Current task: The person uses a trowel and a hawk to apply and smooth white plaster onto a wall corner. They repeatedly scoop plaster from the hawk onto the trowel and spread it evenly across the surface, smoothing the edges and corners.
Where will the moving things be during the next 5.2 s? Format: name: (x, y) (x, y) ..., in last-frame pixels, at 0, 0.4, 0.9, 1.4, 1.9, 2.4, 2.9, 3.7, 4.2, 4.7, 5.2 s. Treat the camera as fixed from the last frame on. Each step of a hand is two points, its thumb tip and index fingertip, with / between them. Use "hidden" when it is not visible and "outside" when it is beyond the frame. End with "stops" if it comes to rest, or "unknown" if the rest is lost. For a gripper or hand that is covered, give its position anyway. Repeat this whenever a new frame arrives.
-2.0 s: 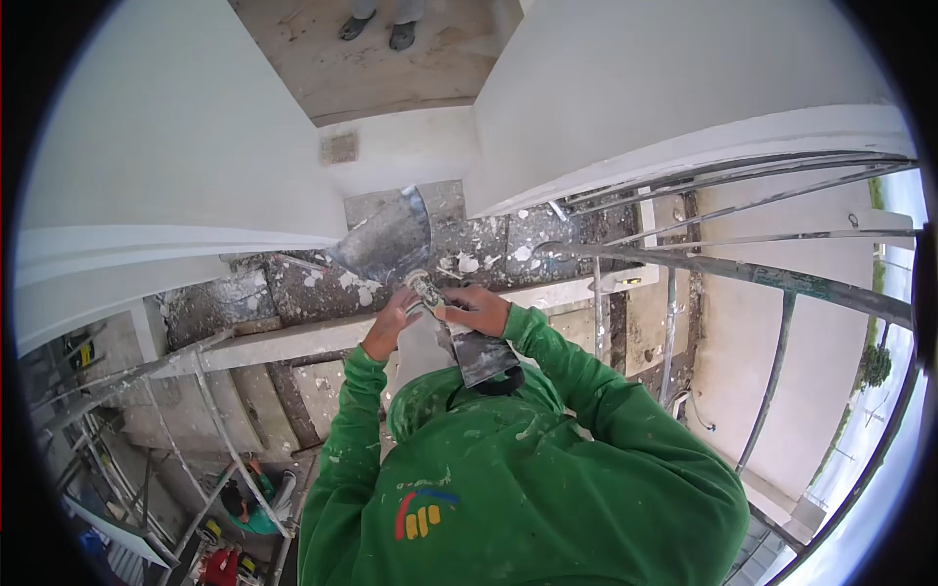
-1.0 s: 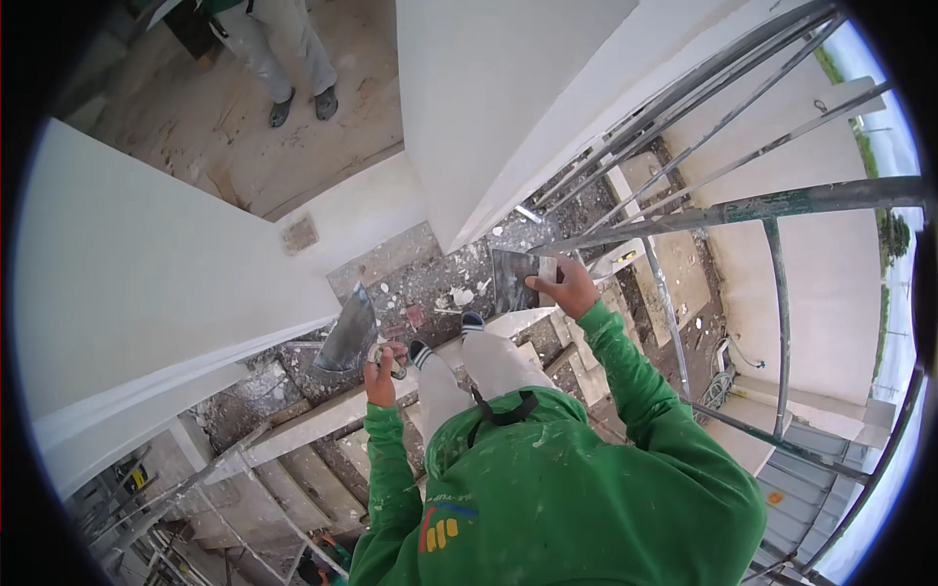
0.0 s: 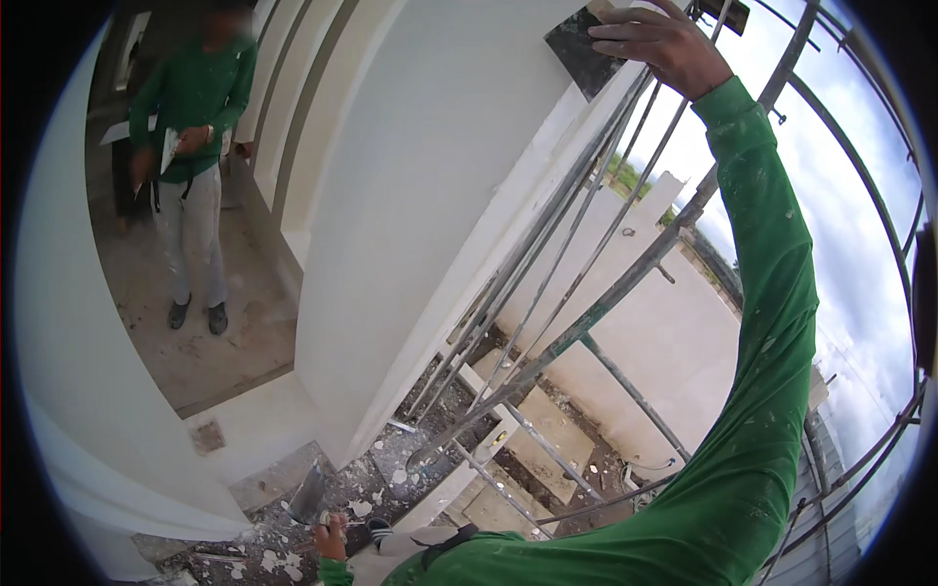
wide metal putty knife with handle: (311, 498) (308, 490) (294, 505) (287, 526) (286, 557) (292, 579) (289, 551) (348, 471) (352, 503) (350, 482) (346, 483)
small rectangular metal scraper: (589, 48) (560, 92) (476, 220) (421, 303) (392, 346) (369, 382) (339, 491) (414, 462) (392, 486) (410, 473) (446, 472)
left hand: (331, 515)/(341, 519) (331, 510)/(339, 514) (324, 521)/(333, 523) (318, 536)/(323, 535) (316, 562)/(324, 560) (323, 578)/(332, 575) (321, 573)/(324, 573) (362, 506)/(356, 512) (374, 529)/(362, 530) (373, 515)/(368, 516) (366, 515)/(358, 513)
right hand: (633, 57)/(599, 50) (601, 103)/(573, 92) (518, 227)/(494, 226) (446, 317)/(434, 309) (413, 365)/(411, 356) (385, 408)/(382, 400) (337, 477)/(335, 468) (416, 456)/(415, 451) (387, 478)/(392, 478) (407, 472)/(411, 469) (451, 474)/(450, 465)

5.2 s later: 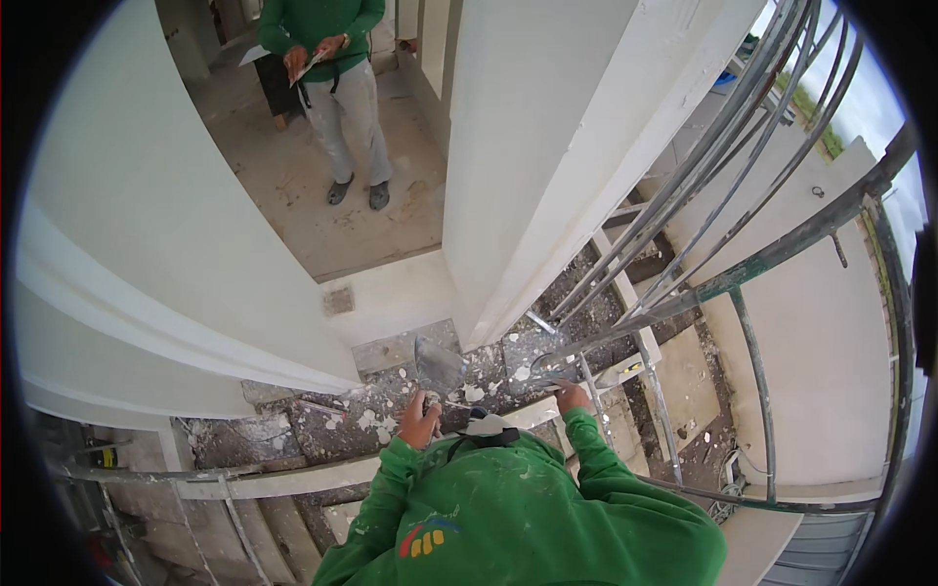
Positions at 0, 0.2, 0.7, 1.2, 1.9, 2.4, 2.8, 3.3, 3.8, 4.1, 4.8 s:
wide metal putty knife with handle: (435, 368) (418, 379) (402, 366) (401, 388) (402, 386) (479, 389) (446, 369) (444, 397) (443, 398) (442, 404) (473, 375)
small rectangular metal scraper: (551, 387) (574, 393) (723, 123) (661, 66) (594, 197) (510, 376) (687, 113) (607, 156) (544, 264) (527, 290) (522, 352)
left hand: (440, 404)/(436, 399) (419, 413)/(418, 408) (406, 399)/(406, 396) (404, 420)/(396, 404) (405, 419)/(404, 419) (436, 420)/(465, 409) (420, 409)/(442, 382) (423, 429)/(438, 408) (424, 429)/(440, 412) (428, 433)/(440, 419) (442, 401)/(467, 389)
right hand: (554, 390)/(558, 381) (575, 400)/(578, 392) (731, 166)/(740, 125) (662, 100)/(659, 59) (605, 232)/(586, 199) (505, 397)/(499, 367) (691, 159)/(688, 109) (602, 180)/(606, 145) (546, 284)/(538, 262) (527, 304)/(521, 288) (519, 367)/(516, 341)

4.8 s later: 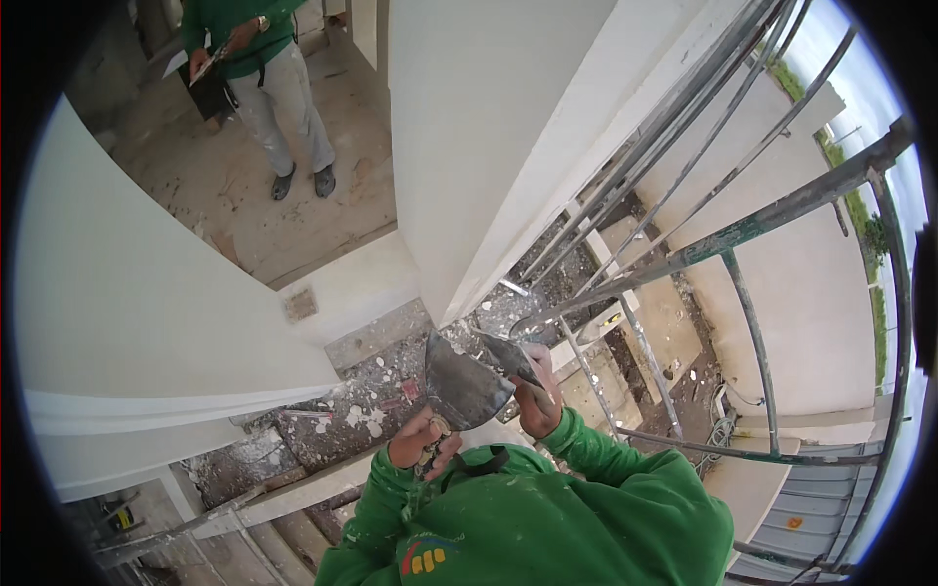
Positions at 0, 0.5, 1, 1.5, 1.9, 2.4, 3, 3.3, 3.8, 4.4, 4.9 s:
wide metal putty knife with handle: (460, 388) (441, 365) (391, 389) (402, 388) (400, 412) (440, 406) (428, 368) (415, 377) (435, 383) (466, 365) (467, 351)
small rectangular metal scraper: (511, 359) (628, 149) (597, 66) (497, 241) (476, 287) (504, 333) (510, 328) (492, 311) (495, 290) (523, 304) (513, 273)
left hand: (433, 424)/(457, 402) (430, 415)/(437, 377) (394, 435)/(395, 406) (398, 424)/(401, 407) (400, 441)/(401, 431) (429, 443)/(440, 422) (432, 413)/(425, 383) (429, 419)/(419, 406) (448, 418)/(442, 421) (473, 401)/(467, 399) (475, 391)/(471, 398)
right hand: (510, 376)/(503, 349) (630, 201)/(640, 137) (609, 106)/(598, 44) (501, 255)/(489, 239) (480, 298)/(468, 285) (507, 355)/(501, 326) (516, 339)/(513, 329) (498, 320)/(497, 316) (495, 295)/(495, 293) (532, 306)/(528, 298) (523, 285)/(519, 276)

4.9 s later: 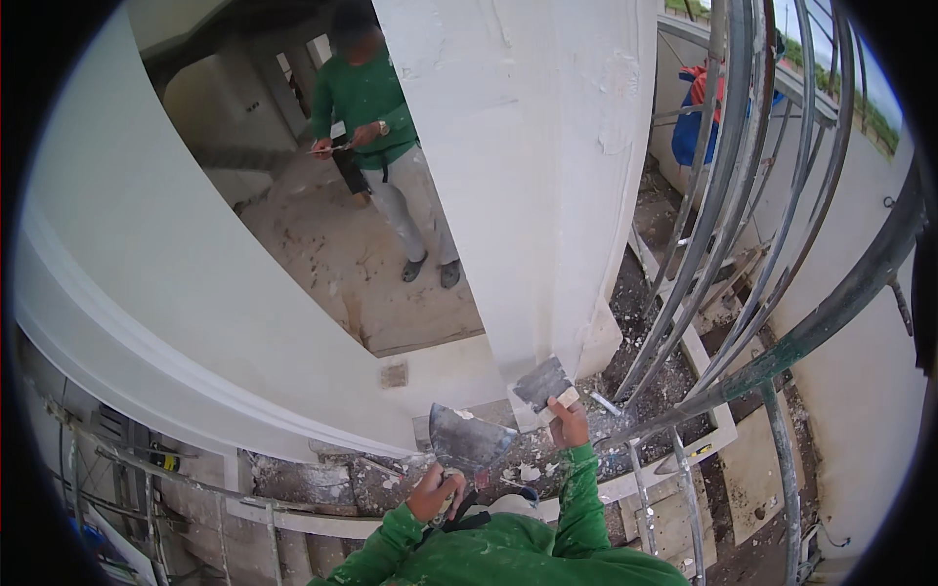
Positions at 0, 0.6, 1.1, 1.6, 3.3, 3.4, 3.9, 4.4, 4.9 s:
wide metal putty knife with handle: (466, 442) (424, 427) (350, 407) (439, 508) (344, 447) (344, 445) (349, 437) (357, 440) (382, 429)
small rectangular metal scraper: (545, 385) (574, 390) (397, 414) (448, 448) (541, 243) (534, 221) (466, 99) (524, 292) (578, 174)
left hand: (458, 476)/(457, 482) (429, 463)/(432, 467) (365, 462)/(369, 440) (403, 530)/(405, 530) (343, 483)/(347, 486) (343, 482)/(347, 486) (346, 473)/(349, 478) (356, 476)/(358, 480) (375, 467)/(377, 473)
right hand: (552, 398)/(552, 389) (564, 408)/(573, 381) (424, 443)/(390, 424) (435, 430)/(445, 420) (551, 308)/(550, 271) (558, 283)/(542, 238) (512, 147)/(439, 85) (530, 323)/(509, 288) (572, 252)/(543, 174)

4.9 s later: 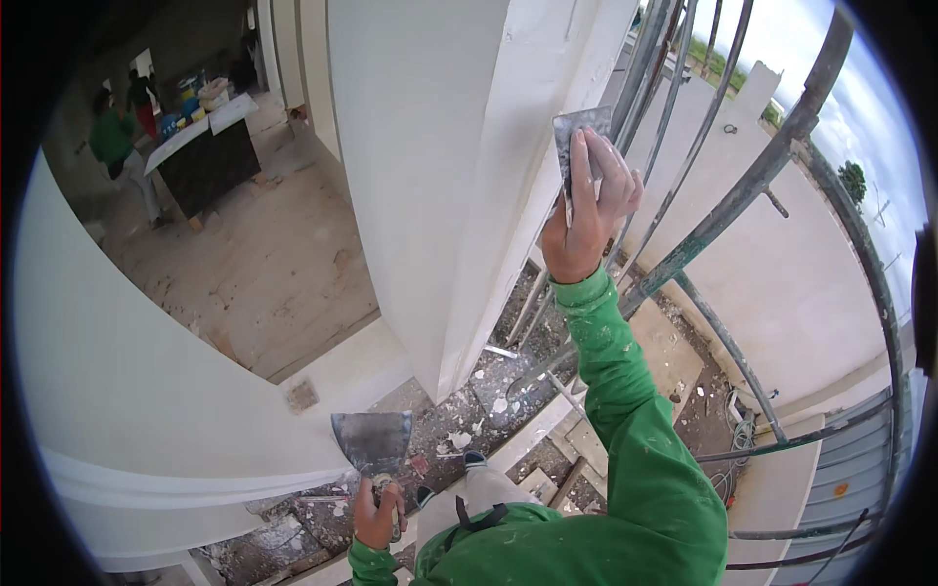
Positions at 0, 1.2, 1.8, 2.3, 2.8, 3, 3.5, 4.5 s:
wide metal putty knife with handle: (372, 444) (388, 476) (429, 489) (405, 495) (393, 496) (398, 480) (393, 474) (405, 498)
small rectangular metal scraper: (582, 144) (462, 359) (462, 442) (460, 368) (460, 337) (475, 302) (526, 145) (486, 435)
left hand: (391, 485)/(391, 491) (399, 513)/(400, 512) (411, 516)/(431, 490) (412, 535)/(405, 508) (403, 537)/(397, 511) (399, 524)/(402, 500) (389, 510)/(393, 508) (371, 536)/(401, 501)
right hand: (564, 203)/(567, 143) (468, 376)/(455, 362) (479, 464)/(469, 440) (467, 365)/(464, 363) (467, 325)/(464, 321) (482, 292)/(476, 287) (561, 105)/(538, 130) (499, 454)/(488, 426)

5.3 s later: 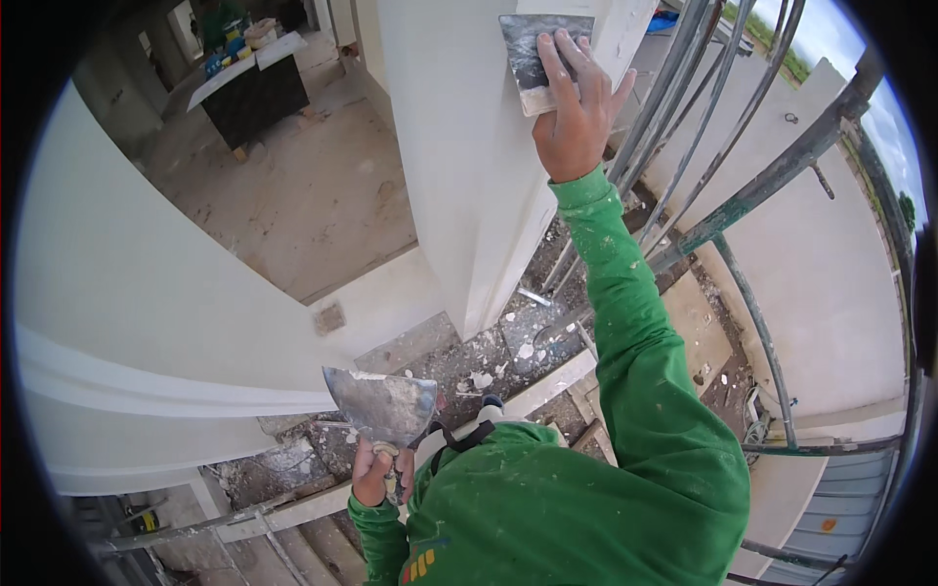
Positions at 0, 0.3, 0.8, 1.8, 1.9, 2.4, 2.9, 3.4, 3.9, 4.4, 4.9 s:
wide metal putty knife with handle: (383, 409) (397, 398) (416, 394) (456, 397) (458, 399) (445, 392) (363, 410) (431, 427) (330, 381) (262, 209) (234, 122)
small rectangular metal scraper: (544, 57) (509, 193) (486, 283) (505, 379) (497, 404) (464, 355) (555, 360) (457, 381) (430, 304) (365, 171) (398, 179)
left hand: (381, 454)/(383, 420) (394, 441)/(397, 413) (411, 416)/(415, 410) (427, 425)/(448, 415) (424, 423)/(447, 412) (432, 432)/(422, 410) (375, 446)/(366, 440) (411, 460)/(418, 459) (334, 413)/(340, 410) (264, 220)/(268, 224) (235, 127)/(236, 135)
right hand: (567, 99)/(541, 42) (524, 220)/(503, 190) (486, 293)/(479, 284) (505, 401)/(506, 373) (498, 406)/(489, 379) (470, 387)/(452, 376) (558, 371)/(556, 358) (442, 384)/(447, 366) (427, 287)/(436, 281) (367, 171)/(371, 167) (396, 181)/(403, 177)

